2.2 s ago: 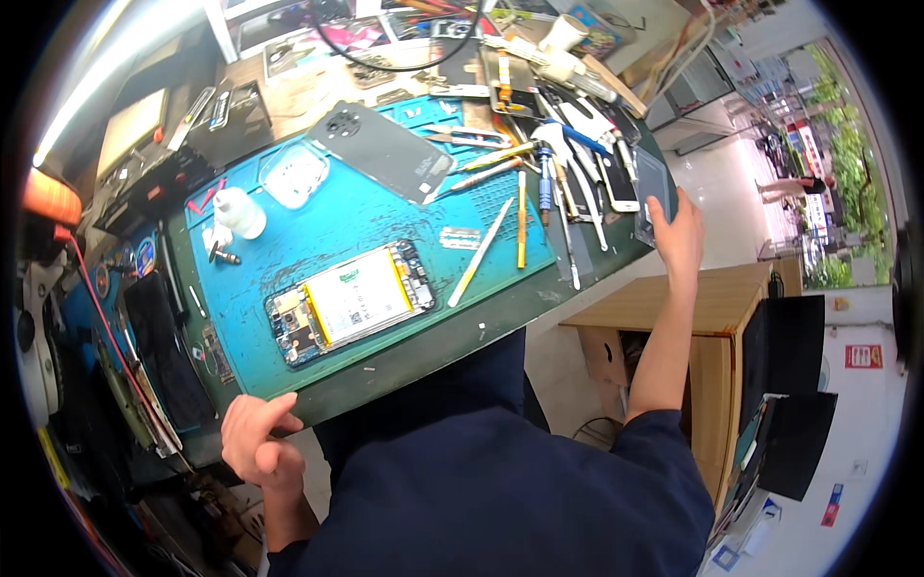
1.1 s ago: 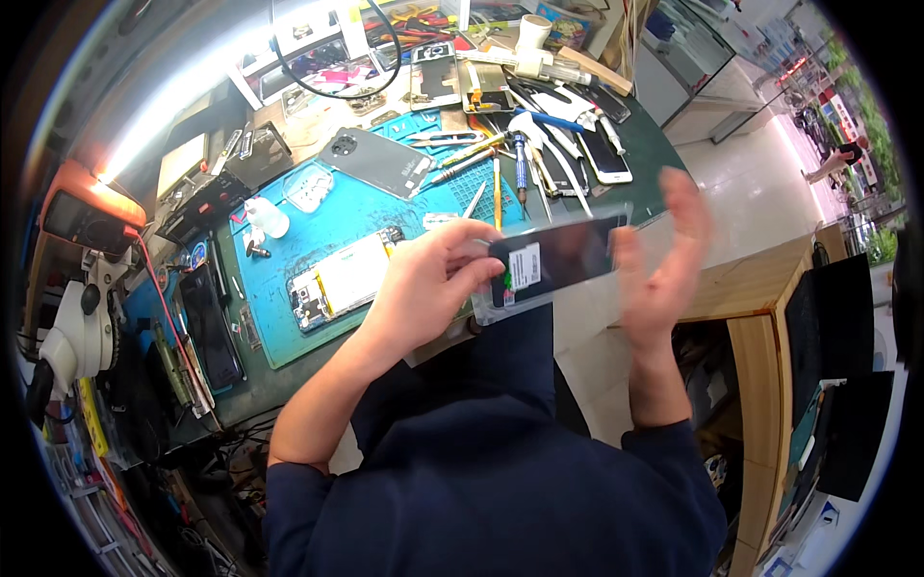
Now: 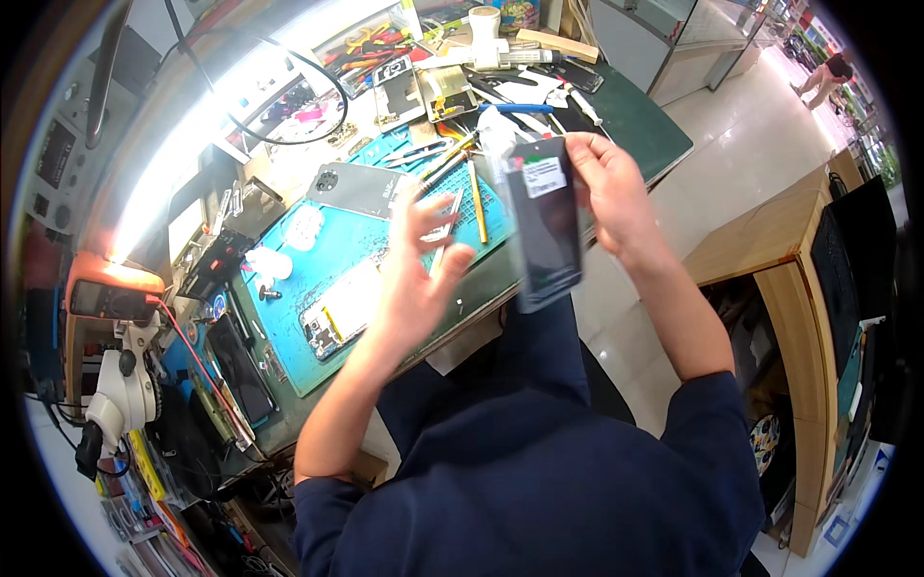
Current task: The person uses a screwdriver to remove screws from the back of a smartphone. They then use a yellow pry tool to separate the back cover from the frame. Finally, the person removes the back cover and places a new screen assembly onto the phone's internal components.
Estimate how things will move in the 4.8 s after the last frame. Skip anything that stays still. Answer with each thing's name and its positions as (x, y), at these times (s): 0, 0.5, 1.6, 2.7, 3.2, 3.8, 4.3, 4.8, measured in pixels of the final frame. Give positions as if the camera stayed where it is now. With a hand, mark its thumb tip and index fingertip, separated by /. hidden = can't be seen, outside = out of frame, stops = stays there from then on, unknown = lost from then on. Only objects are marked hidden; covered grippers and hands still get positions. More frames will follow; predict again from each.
black phone screen assembly: (546, 219) (496, 248) (658, 192) (450, 280) (411, 292) (400, 327) (346, 303) (312, 262)
clear plastic bag with label: (543, 216) (502, 239) (511, 129) (529, 122) stops
left hand: (473, 248)/(415, 178) (463, 262)/(465, 261) (489, 128)/(477, 106) (394, 304)/(435, 290) (350, 324)/(340, 287) (335, 331)/(310, 289) (341, 337)/(356, 299) (274, 327)/(274, 306)
right hand: (567, 137)/(548, 143) (546, 209)/(533, 181) (714, 174)/(701, 167) (458, 267)/(447, 241) (525, 175)/(437, 232) (431, 278)/(384, 322) (388, 352)/(328, 278) (365, 307)/(307, 240)

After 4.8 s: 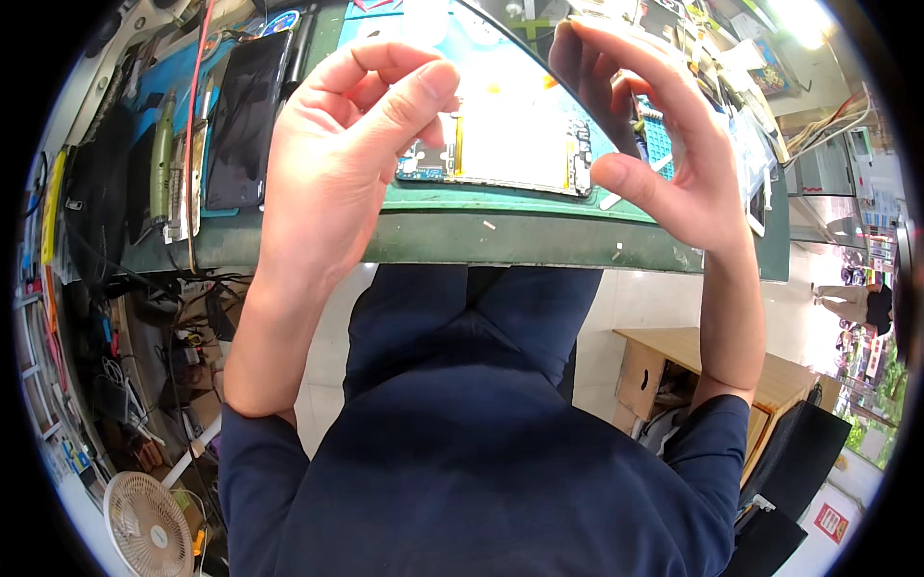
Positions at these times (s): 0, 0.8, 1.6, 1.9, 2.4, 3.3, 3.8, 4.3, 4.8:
black phone screen assembly: (570, 65) (535, 119) (553, 147) (579, 161) (585, 179) (577, 177) (569, 184) (560, 185) (557, 186)
left hand: (434, 79)/(443, 56) (422, 128)/(427, 97) (512, 265)/(453, 184) (522, 262)/(471, 186) (525, 261)/(482, 191) (513, 251)/(478, 190) (495, 239)/(471, 193) (478, 241)/(464, 189) (473, 239)/(462, 187)
right hand: (587, 179)/(583, 39) (586, 205)/(554, 111) (581, 211)/(590, 91) (586, 225)/(599, 104) (591, 244)/(612, 115) (593, 240)/(606, 119) (596, 231)/(594, 127) (592, 228)/(580, 135) (591, 229)/(579, 134)

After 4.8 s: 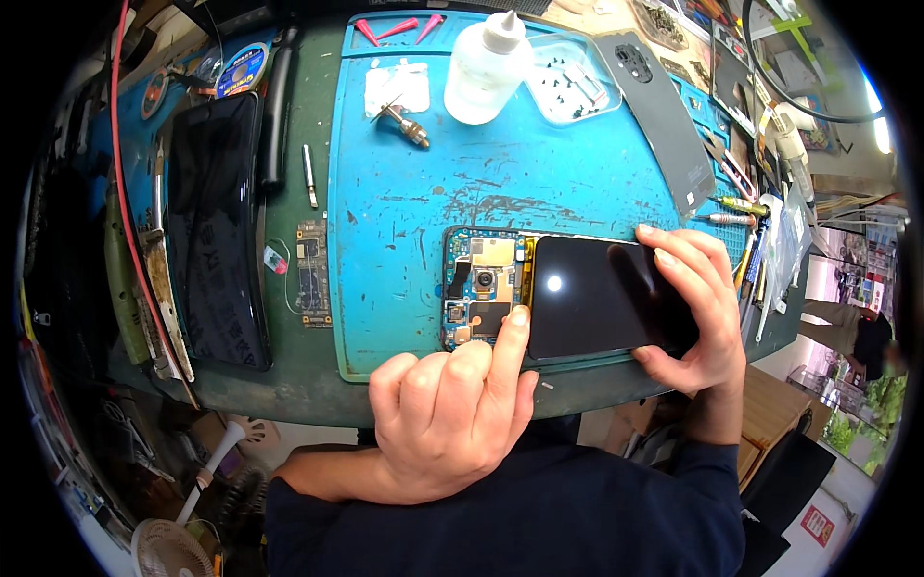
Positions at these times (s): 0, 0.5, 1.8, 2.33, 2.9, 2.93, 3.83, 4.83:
black phone screen assembly: (609, 299) (604, 299) (594, 284) (586, 290) (604, 274) stops
flat metal pry tool with yellow band: hidden hidden hidden (746, 281) (697, 282) (695, 279) (595, 403) (572, 398)
left hand: (518, 371)/(510, 318) (503, 370)/(506, 314) (463, 354)/(525, 246) (456, 341)/(488, 241) (439, 321)/(503, 206) (443, 321)/(503, 209) (505, 413)/(476, 301) (490, 396)/(486, 304)
right hand: (636, 343)/(650, 251) (634, 344)/(648, 252) (629, 336)/(645, 240) (618, 338)/(645, 242) (727, 290)/(723, 265) (729, 289)/(725, 265) (564, 399)/(582, 381) (551, 384)/(564, 376)

